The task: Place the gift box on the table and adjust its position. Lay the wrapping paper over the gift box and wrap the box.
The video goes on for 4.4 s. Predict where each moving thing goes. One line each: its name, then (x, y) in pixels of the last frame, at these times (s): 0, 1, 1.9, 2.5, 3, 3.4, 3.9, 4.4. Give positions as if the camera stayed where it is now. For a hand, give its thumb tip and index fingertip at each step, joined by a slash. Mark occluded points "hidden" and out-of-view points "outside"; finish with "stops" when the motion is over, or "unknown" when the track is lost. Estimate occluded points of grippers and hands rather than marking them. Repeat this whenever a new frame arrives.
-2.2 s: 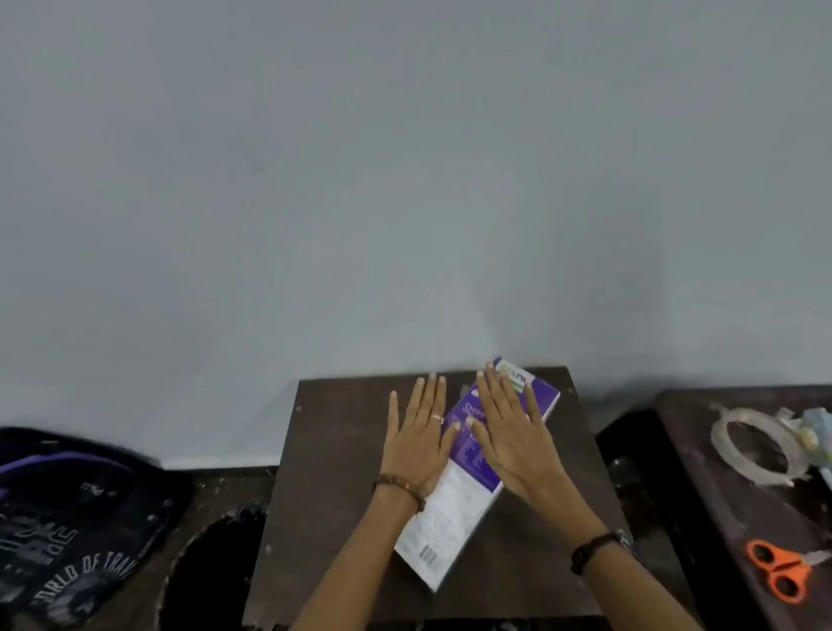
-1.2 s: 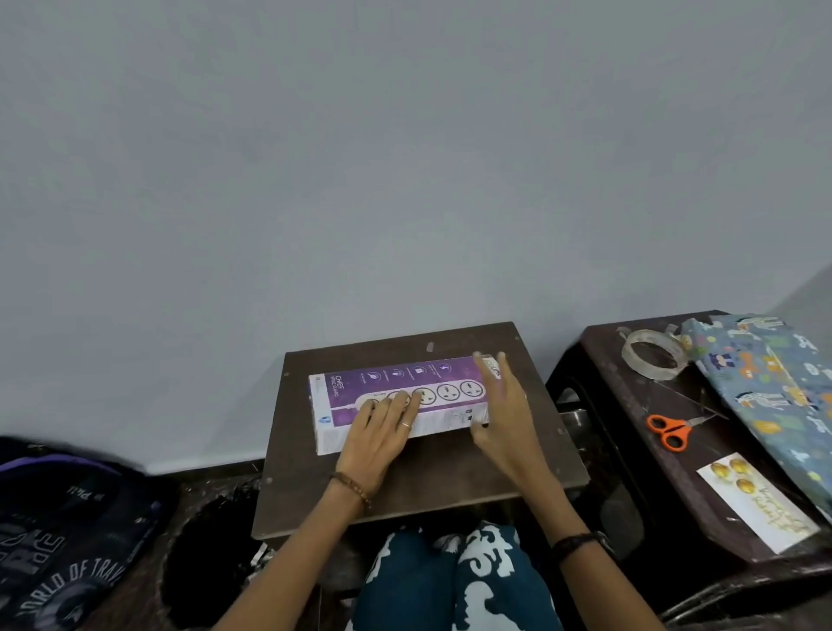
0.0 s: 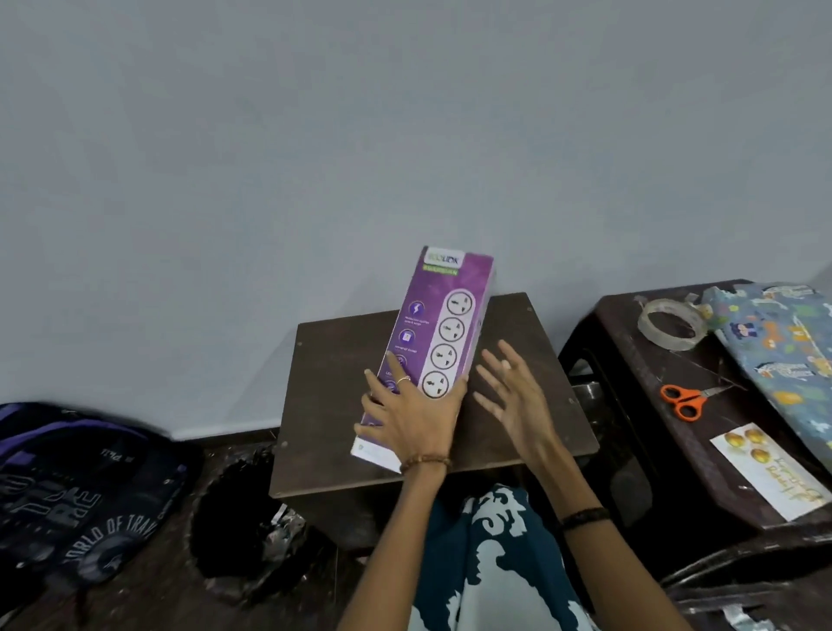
purple and white power strip box: (426, 351) (429, 379) (429, 379) (429, 379) (429, 379) (426, 376) (353, 299) (487, 370)
blue animal-print wrapping paper: (784, 354) (784, 354) outside (581, 298) (483, 354) (506, 338) (499, 377) (424, 415)
left hand: (465, 374)/(389, 355) (538, 385)/(533, 353) (798, 379)/(769, 355) (582, 318)/(577, 308) (440, 331)/(457, 337) (476, 388)/(438, 347) (403, 336)/(363, 278) (491, 385)/(466, 328)
right hand: (498, 363)/(496, 342) (548, 387)/(541, 365) outside (586, 376)/(586, 353) (501, 358)/(516, 359) (525, 339)/(533, 333) (432, 436)/(419, 417) (484, 360)/(490, 352)

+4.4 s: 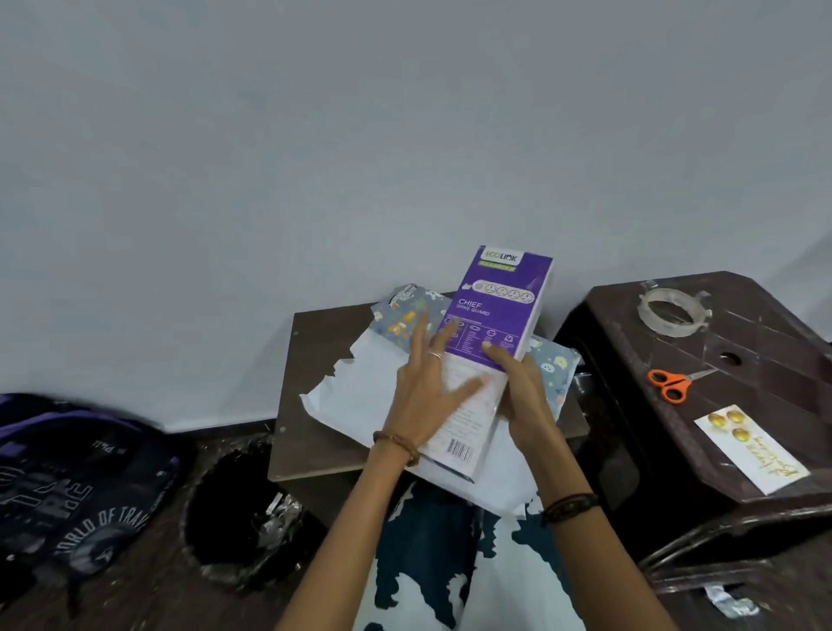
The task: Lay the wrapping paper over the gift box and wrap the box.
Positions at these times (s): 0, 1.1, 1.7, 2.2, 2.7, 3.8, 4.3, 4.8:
purple and white power strip box: (484, 354) (450, 423) (435, 334) (435, 346) (449, 407) (429, 417) (431, 422) (439, 431)
blue animal-print wrapping paper: (422, 397) (405, 393) (445, 415) (444, 420) (463, 500) (450, 482) (449, 488) (453, 498)
left hand: (488, 368)/(464, 314) (402, 282)/(408, 260) (437, 363)/(427, 323) (426, 392)/(430, 342) (438, 440)/(432, 377) (425, 450)/(411, 386) (436, 442)/(417, 388) (440, 444)/(429, 396)
right hand: (481, 345)/(486, 338) (480, 387)/(463, 396) (434, 358)/(450, 356) (456, 556)/(432, 477) outside (444, 325)/(443, 329) (449, 438)/(454, 410) (467, 457)/(459, 403)

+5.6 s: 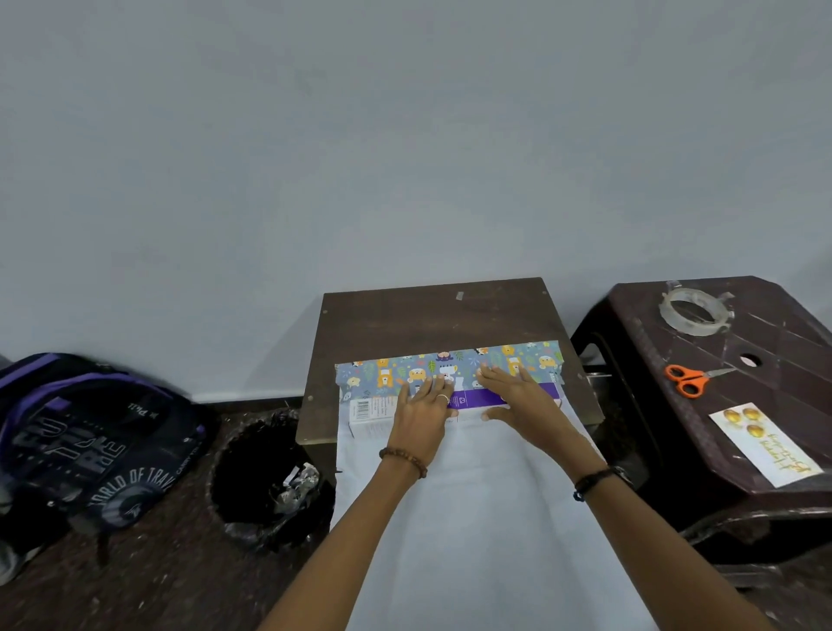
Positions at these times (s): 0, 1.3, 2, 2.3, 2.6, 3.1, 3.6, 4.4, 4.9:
blue animal-print wrapping paper: (464, 468) (466, 467) (455, 452) stops
left hand: (452, 413)/(448, 371) (447, 328)/(439, 329) (447, 369)/(446, 332) (456, 351)/(452, 324) (462, 358)/(458, 321) (464, 373)/(461, 341) (455, 402)/(454, 370) (435, 449)/(453, 410) (425, 457)/(450, 421)
right hand: (480, 409)/(476, 365) (488, 487)/(475, 436) (473, 439)/(465, 400) (473, 436)/(466, 398) (472, 443)/(465, 403) (471, 441)/(465, 403) (471, 434)/(466, 398) (485, 405)/(494, 382) (494, 442)/(485, 395)

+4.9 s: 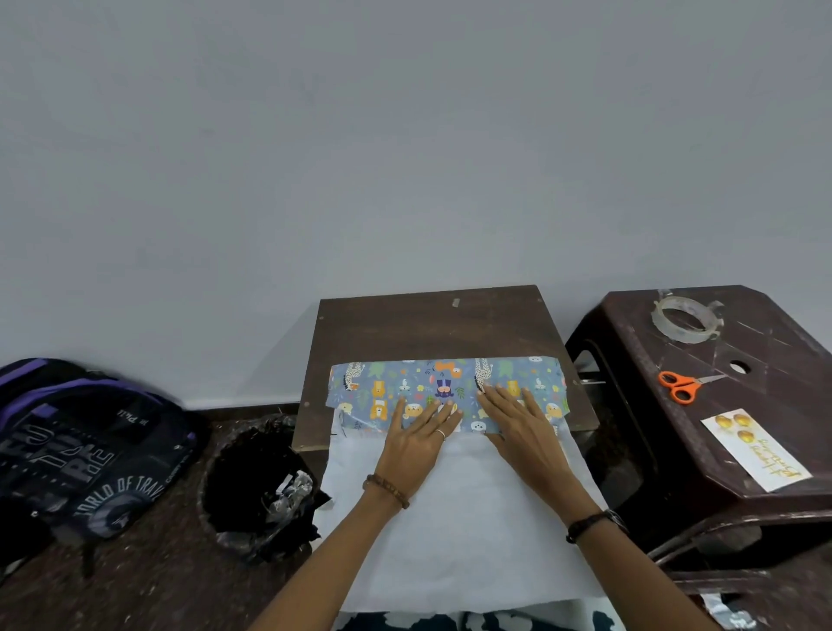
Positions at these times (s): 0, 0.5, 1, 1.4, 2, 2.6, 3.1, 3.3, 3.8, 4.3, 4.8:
blue animal-print wrapping paper: (455, 462) (454, 430) (451, 430) stops
left hand: (423, 463)/(448, 427) (430, 396)/(451, 367) (372, 373)/(347, 382) (355, 375)/(352, 391) (354, 386)/(349, 399) (355, 392)/(354, 402) (370, 437)/(373, 416) (381, 443)/(384, 422) (383, 447)/(385, 416) (388, 446)/(385, 415) (405, 405)/(404, 373)
right hand: (491, 448)/(482, 401) (490, 428)/(480, 386) (471, 386)/(472, 365) (487, 384)/(557, 372) (499, 381)/(565, 373) (473, 389)/(458, 354) (464, 398)/(456, 382) (466, 405)/(459, 388) (473, 404)/(457, 380) (482, 427)/(462, 395) (474, 398)/(461, 384)

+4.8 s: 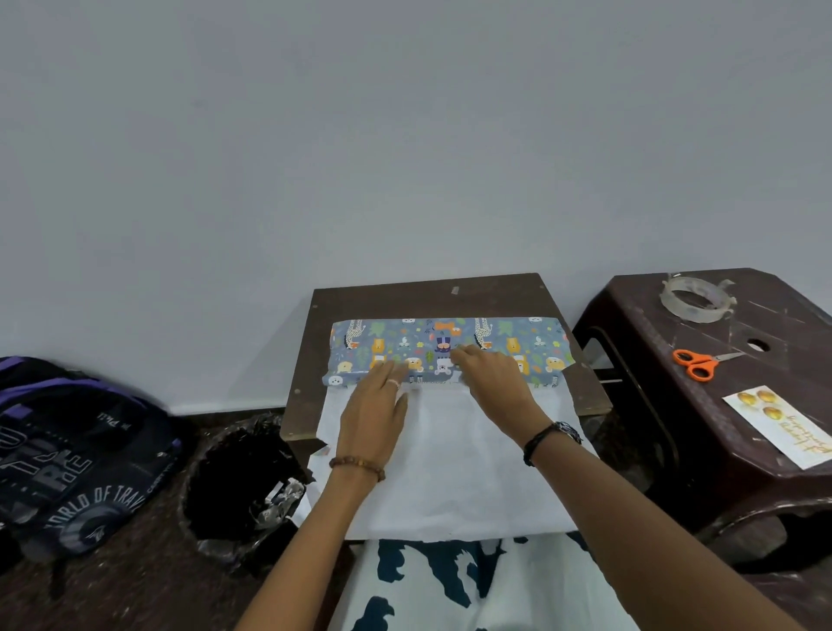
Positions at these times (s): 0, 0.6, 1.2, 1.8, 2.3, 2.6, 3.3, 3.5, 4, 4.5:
left hand: (403, 386)/(402, 352) (444, 379)/(439, 337) (445, 376)/(434, 330) (357, 382)/(355, 332) (380, 379)/(382, 337) (349, 394)/(377, 368) (354, 390)/(393, 352) (363, 393)/(391, 355) (424, 343)/(425, 312) (430, 349)/(424, 320)
right hand: (477, 382)/(463, 367) (466, 367)/(458, 338) (510, 326)/(552, 308) (466, 349)/(477, 319) (467, 351)/(476, 319) (452, 358)/(465, 316) (437, 364)/(430, 346) (441, 371)/(431, 345) (441, 376)/(439, 338) (477, 376)/(501, 322)

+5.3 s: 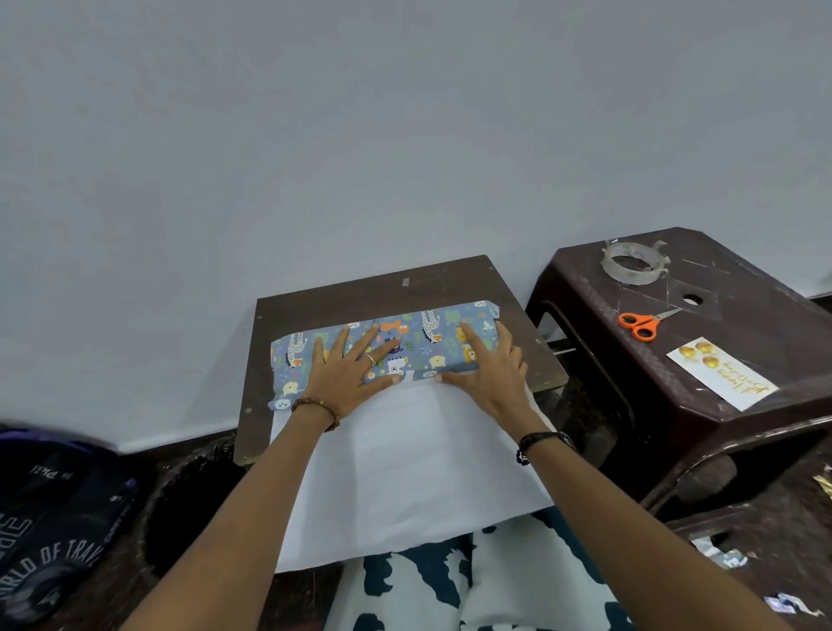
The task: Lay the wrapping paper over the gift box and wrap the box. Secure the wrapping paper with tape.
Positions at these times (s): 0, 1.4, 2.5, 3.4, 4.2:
blue animal-print wrapping paper: (400, 416) (351, 419) (351, 419) (381, 425) (395, 438)
roll of clear tape: (633, 261) (624, 256) (514, 306) stops
orange-handled scissors: (646, 323) (646, 323) (663, 312) (513, 358) (514, 363)
left hand: (396, 378)/(387, 328) (600, 272)/(595, 256) (566, 314)/(587, 299) (430, 351)/(423, 317) (363, 426)/(367, 379)
right hand: (437, 369)/(465, 320) (613, 254)/(638, 262) (601, 317)/(620, 303) (507, 364)/(512, 373) (403, 378)/(395, 336)

